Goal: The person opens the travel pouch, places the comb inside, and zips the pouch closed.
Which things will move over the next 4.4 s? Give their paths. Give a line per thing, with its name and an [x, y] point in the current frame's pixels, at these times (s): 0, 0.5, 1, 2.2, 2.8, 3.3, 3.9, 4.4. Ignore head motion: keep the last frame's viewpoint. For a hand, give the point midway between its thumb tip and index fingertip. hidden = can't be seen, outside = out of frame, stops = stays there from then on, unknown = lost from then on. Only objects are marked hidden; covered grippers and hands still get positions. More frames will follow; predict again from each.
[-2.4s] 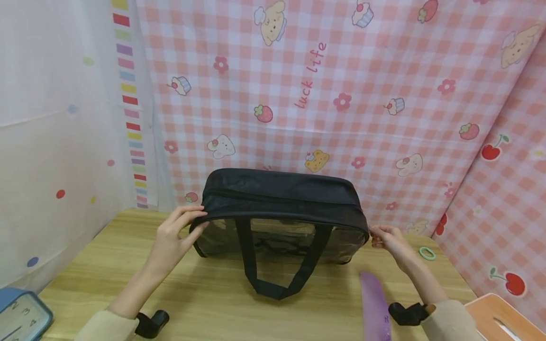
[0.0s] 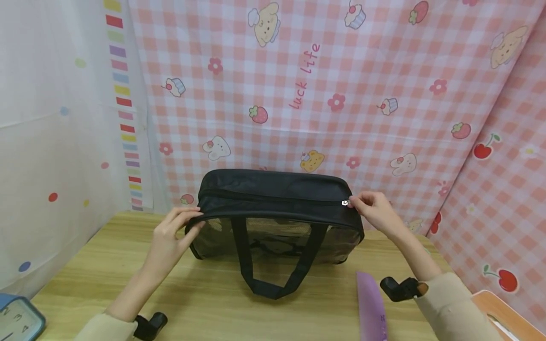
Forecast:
right hand: [344, 201] [342, 199] [331, 200] [313, 196] [295, 194] [281, 195] [263, 195] [247, 195]

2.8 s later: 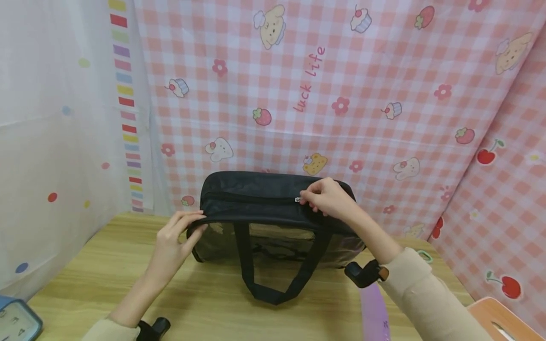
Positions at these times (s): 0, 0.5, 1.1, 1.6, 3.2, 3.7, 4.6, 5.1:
purple comb: [374, 314] [374, 314] [374, 314] [374, 314] [374, 314] [374, 314] [394, 321] [415, 208]
left hand: [208, 220] [208, 221] [208, 221] [208, 221] [209, 220] [266, 209] unknown
right hand: [299, 198] [285, 199] [266, 198] [250, 198] [321, 222] [366, 323] [394, 322] [410, 230]

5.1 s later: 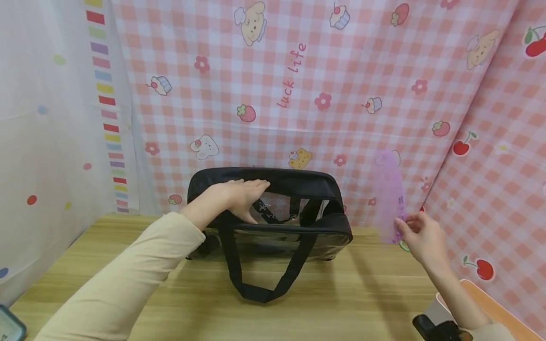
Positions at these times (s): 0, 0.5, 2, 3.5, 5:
purple comb: [390, 197] [313, 197] [267, 249] stops
right hand: [390, 219] [339, 197] [284, 210] [214, 196] [259, 197]

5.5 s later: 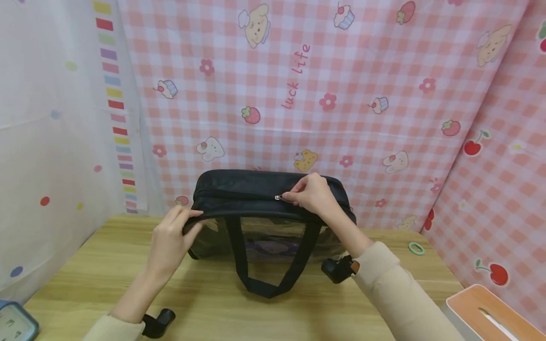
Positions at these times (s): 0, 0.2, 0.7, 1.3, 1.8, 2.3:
right hand: [285, 197] [290, 197] [309, 197] [324, 195] [347, 200] unknown

